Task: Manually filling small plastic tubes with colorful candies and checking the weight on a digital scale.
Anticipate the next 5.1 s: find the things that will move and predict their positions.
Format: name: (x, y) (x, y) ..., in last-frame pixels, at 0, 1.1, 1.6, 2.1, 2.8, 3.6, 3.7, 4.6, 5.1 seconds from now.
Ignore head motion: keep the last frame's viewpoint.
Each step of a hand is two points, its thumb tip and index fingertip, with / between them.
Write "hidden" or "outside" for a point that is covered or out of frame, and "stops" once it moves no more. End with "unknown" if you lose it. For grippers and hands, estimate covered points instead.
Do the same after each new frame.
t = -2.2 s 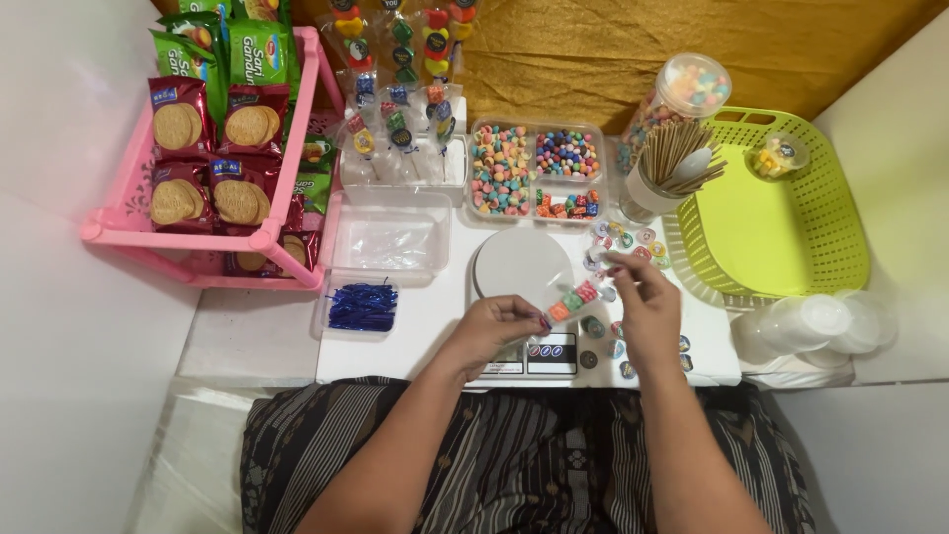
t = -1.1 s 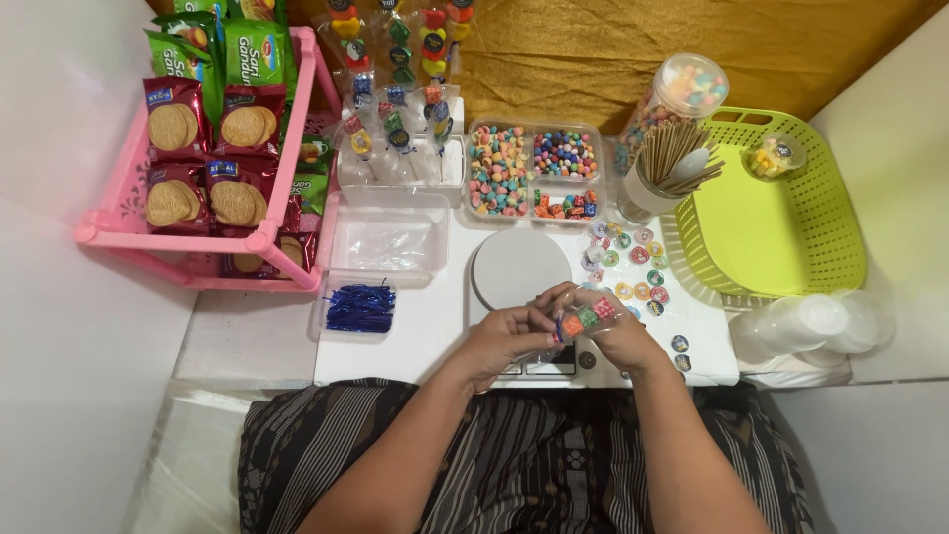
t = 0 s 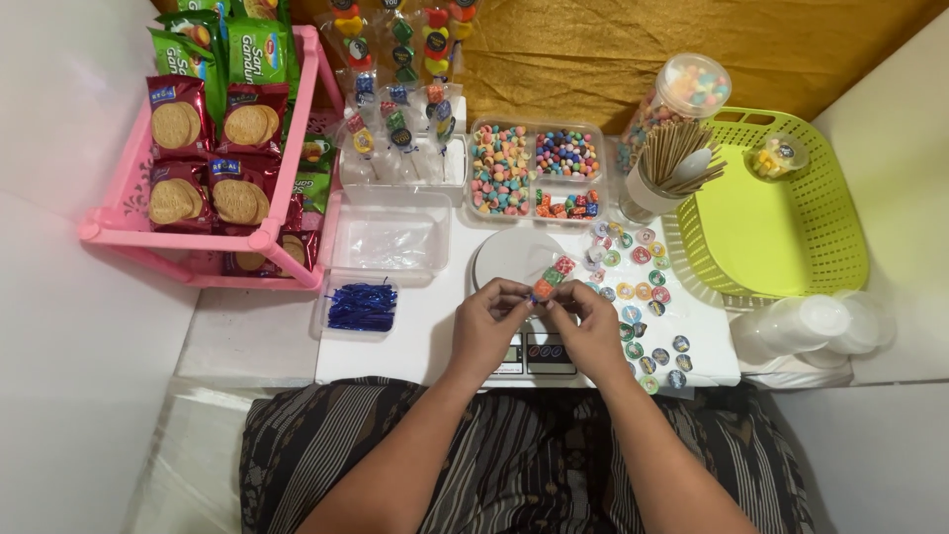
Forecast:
wrapped dice candy skewer: (547, 285) (518, 307) (517, 308) (514, 302) (508, 291) (510, 292) (511, 292) (493, 285) (506, 289)
left hand: (531, 303)/(529, 292) (514, 282)/(511, 272) (499, 289)/(508, 257) (536, 320)/(522, 303) (526, 308)/(509, 291) (530, 302)/(512, 287) (534, 301)/(514, 287) (518, 293)/(494, 281) (532, 296)/(508, 283)
right hand: (545, 304)/(545, 298) (537, 320)/(534, 316) (539, 318)/(534, 314) (537, 316)/(535, 305) (566, 291)/(546, 278) (540, 308)/(541, 297) (538, 308)/(541, 296) (531, 319)/(523, 306) (538, 302)/(534, 298)

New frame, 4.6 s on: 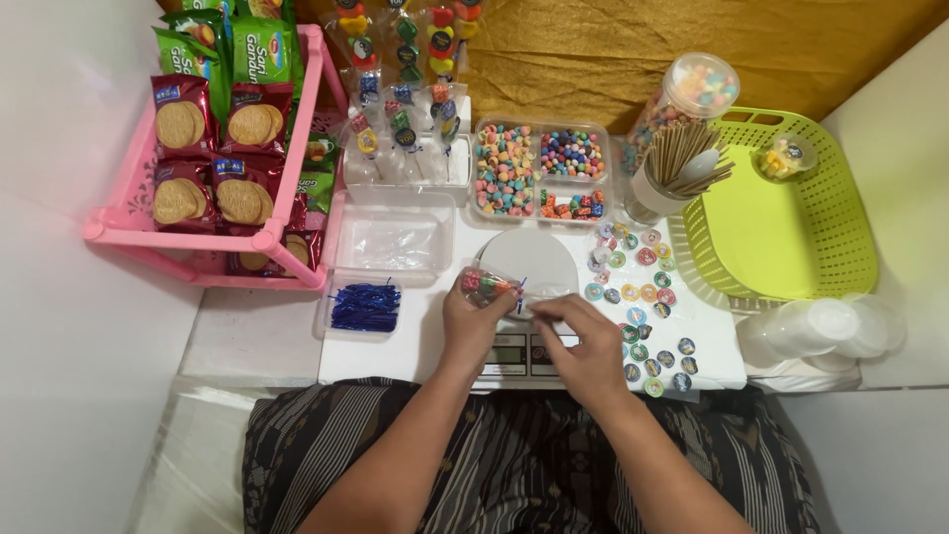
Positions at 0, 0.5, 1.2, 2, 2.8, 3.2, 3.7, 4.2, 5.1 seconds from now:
wrapped dice candy skewer: (497, 286) (510, 290) (522, 299) (537, 283) (550, 288) (544, 285) (539, 284) (540, 285) (541, 277)
left hand: (522, 295)/(497, 282) (536, 297)/(512, 285) (556, 310)/(536, 299) (545, 318)/(527, 278) (539, 331)/(543, 284) (539, 321)/(535, 283) (536, 318)/(537, 287) (536, 319)/(538, 290) (532, 311)/(528, 274)
right hand: (534, 321)/(527, 308) (542, 304)/(538, 300) (555, 304)/(552, 298) (545, 310)/(548, 301) (549, 311)/(551, 306) (541, 313)/(543, 303) (556, 304)/(541, 300) (548, 308)/(544, 308) (545, 305)/(541, 302)

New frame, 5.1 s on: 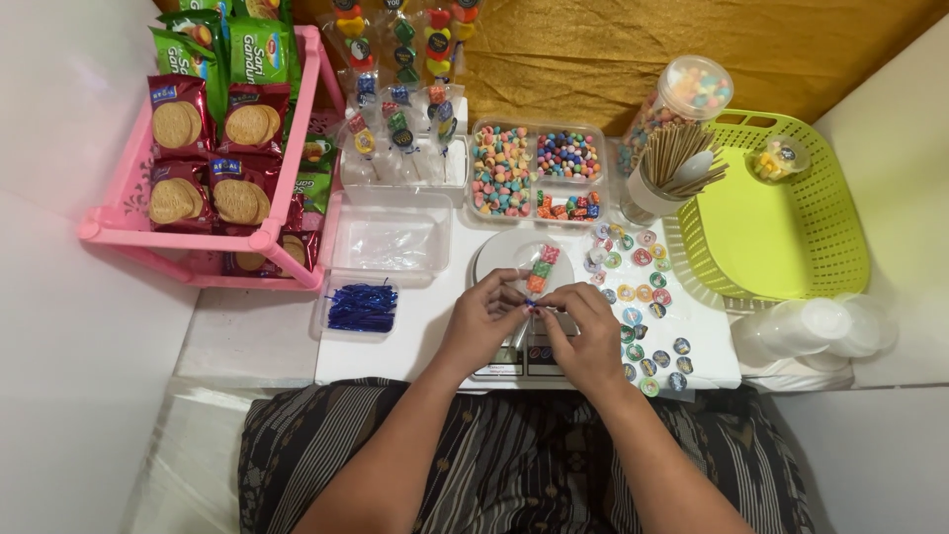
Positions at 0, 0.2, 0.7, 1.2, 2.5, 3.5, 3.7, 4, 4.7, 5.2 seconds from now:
wrapped dice candy skewer: (538, 277) (543, 282) (536, 274) (541, 280) (533, 305) (499, 297) (492, 289) stops
left hand: (529, 311)/(525, 274) (534, 316)/(532, 279) (534, 312)/(526, 278) (537, 316)/(530, 284) (530, 306)/(528, 287) (485, 277)/(490, 279) (474, 271)/(478, 276) (474, 268)/(478, 274) (528, 300)/(517, 294) (522, 299)/(508, 296)
right hand: (542, 304)/(538, 302) (544, 306)/(543, 306) (550, 302)/(548, 293) (546, 303)/(543, 304) (549, 303)/(544, 289) (530, 322)/(528, 307) (536, 317)/(532, 303) (545, 313)/(538, 302) (554, 310)/(544, 306) (556, 310)/(544, 309)

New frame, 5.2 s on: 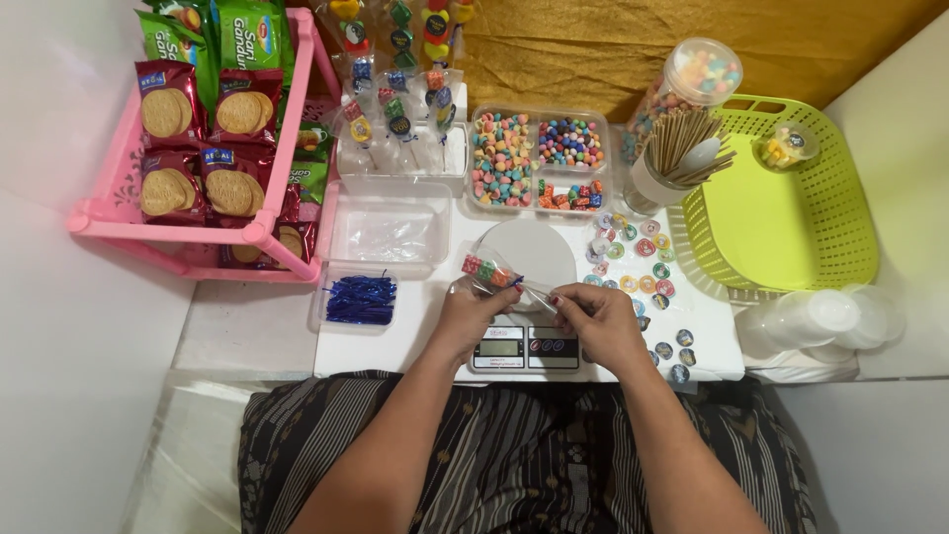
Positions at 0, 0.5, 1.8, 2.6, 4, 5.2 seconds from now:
wrapped dice candy skewer: (494, 274) (491, 277) (518, 266) (510, 266) (510, 266) (507, 281)
left hand: (523, 289)/(509, 286) (530, 292)/(518, 288) (496, 270)/(500, 284) (638, 349)/(607, 317) (626, 348)/(608, 316) (486, 276)/(482, 274)
right hand: (557, 301)/(546, 299) (549, 303)/(540, 298) (620, 286)/(618, 282) (621, 285)/(616, 283) (639, 280)/(635, 278) (552, 321)/(524, 292)

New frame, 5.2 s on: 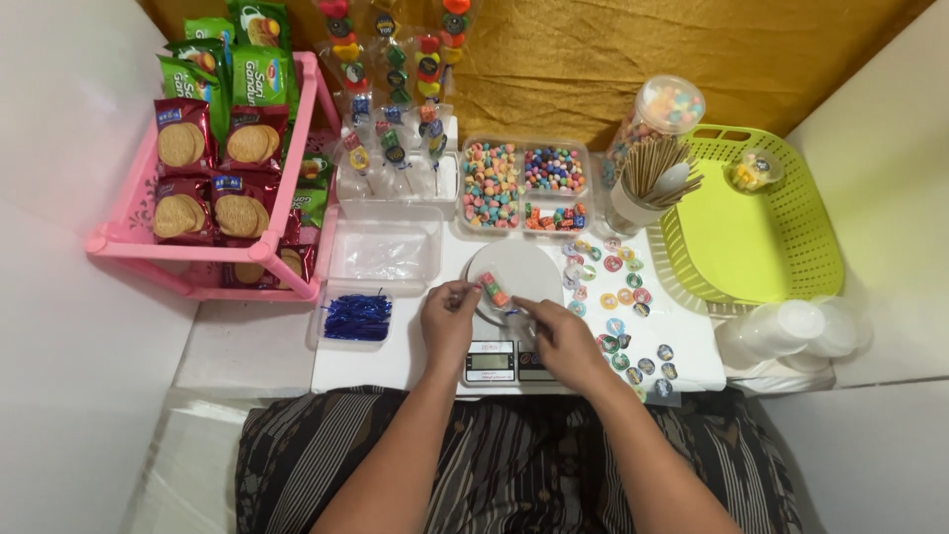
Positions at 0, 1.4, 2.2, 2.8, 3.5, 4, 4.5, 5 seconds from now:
wrapped dice candy skewer: (498, 295) (537, 323) (533, 314) (538, 325) (536, 314) (512, 292) (512, 286) (491, 275)
dark round sticker: hidden (543, 313) (529, 312) (539, 320) (536, 307) (508, 284) (507, 277) (485, 266)
left hand: (478, 290)/(474, 288) (549, 334)/(535, 290) (535, 328)/(538, 297) (538, 308)/(548, 300) (529, 313)/(530, 272) (509, 299)/(494, 255) (521, 303)/(514, 289) (502, 294)/(494, 290)
right hand: (541, 331)/(514, 304) (551, 306)/(543, 300) (541, 312)/(543, 294) (538, 315)/(543, 300) (534, 319)/(538, 276) (527, 318)/(517, 308) (538, 314)/(527, 306) (551, 307)/(540, 292)

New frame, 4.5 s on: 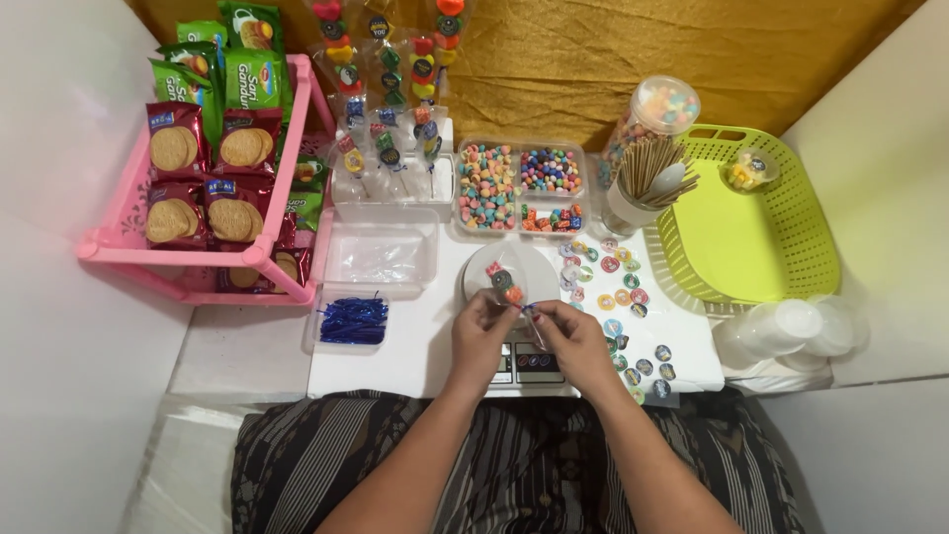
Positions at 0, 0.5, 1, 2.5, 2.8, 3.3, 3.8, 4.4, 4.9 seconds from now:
wrapped dice candy skewer: (509, 289) (486, 278) (545, 273) (447, 138) (446, 147) (446, 138) stops
dark round sticker: (503, 280) (481, 270) (547, 264) (448, 132) stops
small clear plastic cup: (792, 322) (792, 322) (792, 322) (792, 322) (792, 322) (792, 322) (803, 316) (818, 308) (759, 277)
left hand: (518, 306)/(510, 293) (499, 298)/(491, 294) (512, 302)/(503, 273) (513, 321)/(496, 267) (507, 321)/(495, 269) (508, 321)/(499, 271) (509, 320)/(495, 269) (509, 317)/(497, 269) (546, 341)/(536, 289)
right hand: (535, 317)/(524, 309) (548, 310)/(537, 295) (542, 298)/(541, 290) (456, 159)/(449, 153) (458, 171)/(449, 164) (501, 190)/(498, 182) (741, 308)/(791, 272) (788, 304)/(827, 270) (785, 280)/(785, 243)

